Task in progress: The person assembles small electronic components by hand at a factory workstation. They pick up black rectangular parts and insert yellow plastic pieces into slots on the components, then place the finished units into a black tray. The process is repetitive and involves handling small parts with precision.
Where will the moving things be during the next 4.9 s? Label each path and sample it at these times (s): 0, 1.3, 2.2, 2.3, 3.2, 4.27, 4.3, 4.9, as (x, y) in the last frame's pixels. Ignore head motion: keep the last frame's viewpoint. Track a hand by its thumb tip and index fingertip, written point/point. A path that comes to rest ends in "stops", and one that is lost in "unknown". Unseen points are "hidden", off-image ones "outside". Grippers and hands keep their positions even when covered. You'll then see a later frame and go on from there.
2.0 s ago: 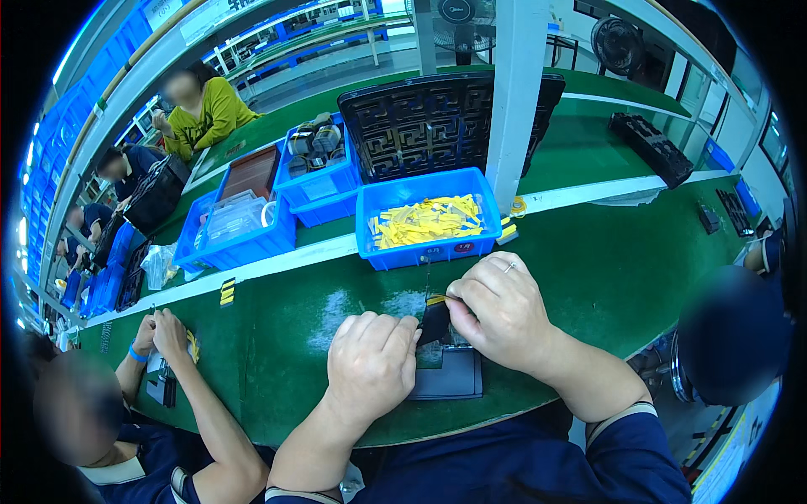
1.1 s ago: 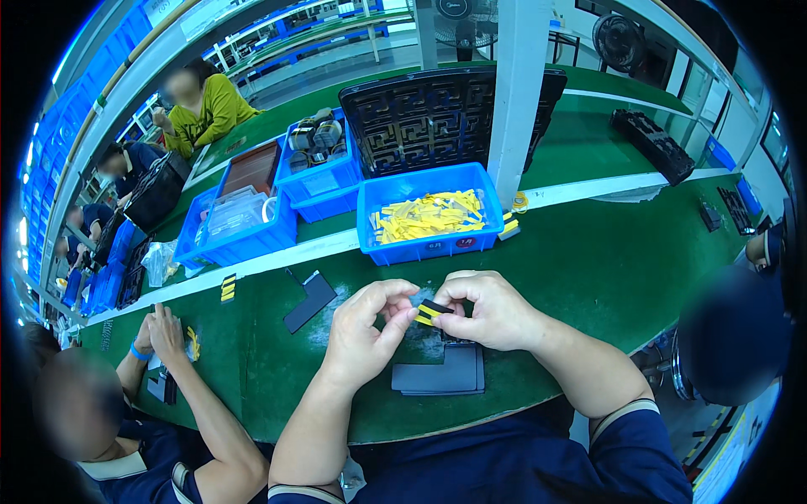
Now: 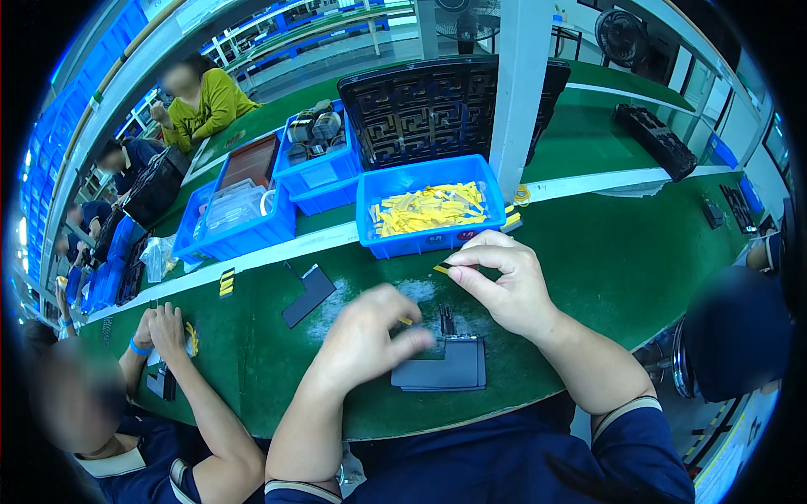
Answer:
black L-shaped part with flex cable: (446, 369) (432, 342) (434, 334) (434, 332) (428, 322) stops
yellow and black adhesive strip: (445, 268) (438, 308) (437, 301) (441, 299) (429, 286) (430, 291) (430, 292) (435, 296)
left hand: (426, 338)/(413, 316) (418, 337)/(416, 331) (418, 329)/(413, 325) (417, 330)/(412, 324) (410, 317)/(404, 314) (415, 321)/(412, 320) stops
right hand: (454, 273)/(451, 262) (450, 308)/(447, 302) (448, 300)/(454, 290) (452, 294)/(455, 284) (453, 303)/(447, 290) (450, 299)/(446, 288) (450, 298)/(446, 288) (453, 298)/(455, 293)

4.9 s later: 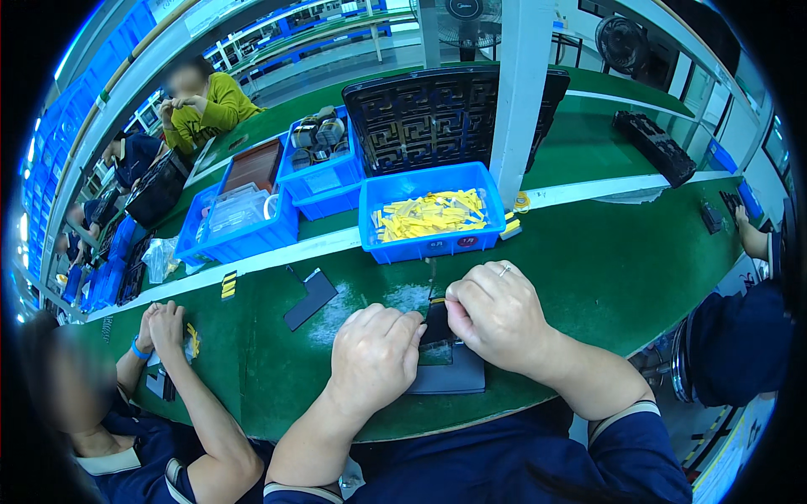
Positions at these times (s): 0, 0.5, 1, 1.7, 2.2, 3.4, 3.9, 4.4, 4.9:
black L-shaped part with flex cable: (434, 325) (320, 289) (317, 298) stops
black L-shaped part with flex cable: (451, 374) (451, 374) (451, 374) (451, 374) (451, 374) (451, 374) (451, 374) (452, 364) (438, 335)
yellow and black adhesive strip: (512, 223) (512, 223) (512, 223) (512, 223) (519, 216) (427, 286) (463, 261) (455, 289) (452, 302)
left hand: (419, 327)/(416, 323) (304, 284)/(296, 278) (411, 307)/(410, 297) (395, 301)/(392, 297) (398, 301)/(394, 297) (416, 300)/(406, 281) (404, 318)/(397, 301) (437, 368)/(430, 351) (416, 330)/(410, 324)
right hand: (455, 302)/(458, 297) (451, 302)/(454, 298) (436, 310)/(441, 301) (507, 217)/(521, 223) (522, 207)/(523, 216) (435, 282)/(429, 280) (457, 262)/(453, 253) (449, 292)/(446, 281) (455, 302)/(448, 293)

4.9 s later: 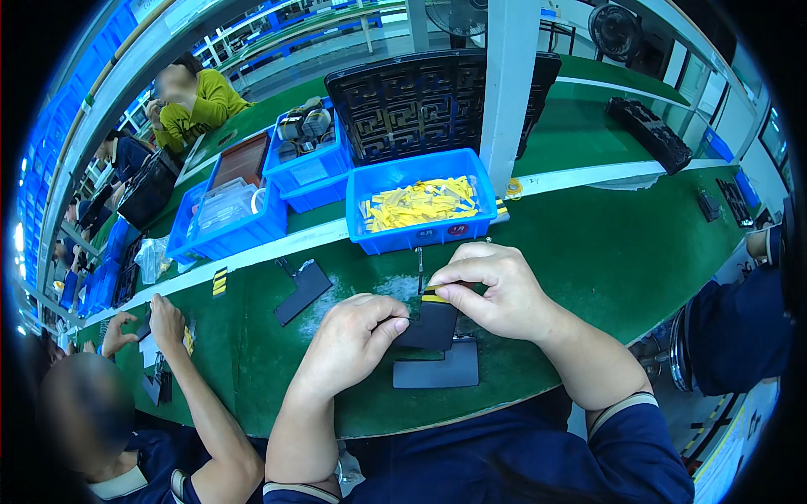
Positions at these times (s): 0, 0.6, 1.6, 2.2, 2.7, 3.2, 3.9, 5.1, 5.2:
black L-shaped part with flex cable: (427, 328) (428, 331) (415, 323) (417, 315) (421, 317) (348, 270) (303, 289) stops
black L-shaped part with flex cable: (443, 369) (443, 369) (443, 369) (443, 369) (443, 369) (443, 369) (443, 369) (425, 328) (424, 328)
yellow and black adhesive strip: (436, 294) (443, 292) (419, 285) (413, 278) (424, 283) (431, 291) (421, 296) (431, 294) (430, 295)
left hand: (405, 323)/(400, 317) (408, 324)/(402, 318) (395, 314)/(390, 309) (391, 309)/(384, 307) (400, 314)/(396, 313) (327, 275)/(324, 275) (408, 303)/(408, 285) (403, 326)/(402, 317) (402, 325)/(401, 317)
right hand: (444, 293)/(437, 283) (444, 299)/(443, 287) (436, 305)/(439, 295) (444, 294)/(435, 279) (445, 291)/(446, 278) (444, 300)/(451, 289) (426, 304)/(430, 295) (441, 291)/(431, 284) (441, 293)/(431, 285)

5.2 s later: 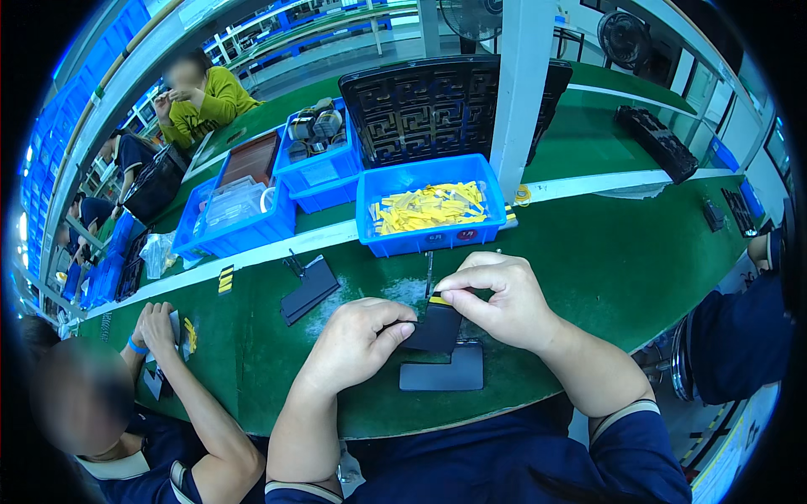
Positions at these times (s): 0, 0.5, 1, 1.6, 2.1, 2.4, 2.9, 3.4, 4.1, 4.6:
black L-shaped part with flex cable: (432, 331) (432, 332) (427, 322) (430, 321) (432, 321) (424, 313) (429, 317) stops
yellow and black adhesive strip: (440, 299) (438, 298) (426, 288) (438, 286) (433, 279) (429, 274) (428, 280) (428, 281) (426, 279) (436, 286)
left hand: (410, 328)/(409, 319) (412, 328)/(410, 321) (404, 318)/(401, 310) (408, 319)/(407, 313) (412, 317)/(409, 312) (399, 309)/(396, 303) (409, 315)/(405, 308) (411, 315)/(407, 309) stops
right hand: (449, 297)/(440, 288) (446, 299)/(443, 288) (448, 301)/(440, 288) (455, 281)/(454, 272) (442, 310)/(444, 301) (450, 292)/(451, 283) (453, 295)/(443, 280) (454, 294)/(447, 282) (448, 292)/(440, 281) (451, 289)/(458, 284)

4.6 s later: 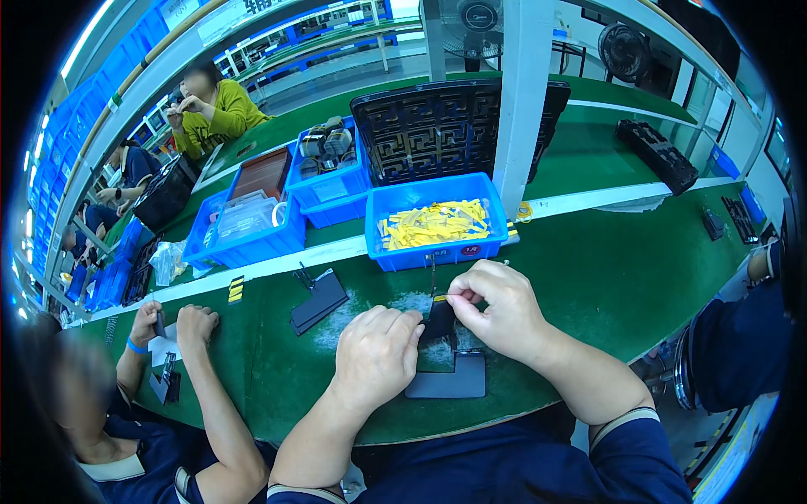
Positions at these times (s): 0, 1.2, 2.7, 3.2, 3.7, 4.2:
black L-shaped part with flex cable: (436, 325) (320, 301) stops
black L-shaped part with flex cable: (453, 381) (453, 381) (453, 381) (453, 381) (449, 354) (437, 341)
yellow and black adhesive strip: hidden hidden (447, 301) (457, 276) (449, 303) (449, 309)
left hand: (417, 329)/(417, 323) (401, 318)/(398, 308) (438, 312)/(430, 285) (412, 320)/(401, 309) (432, 357)/(428, 341) (416, 334)/(415, 328)
right hand: (455, 301)/(462, 297) (479, 250)/(482, 252) (445, 297)/(445, 290) (458, 277)/(455, 267) (452, 304)/(450, 294) (453, 310)/(450, 300)

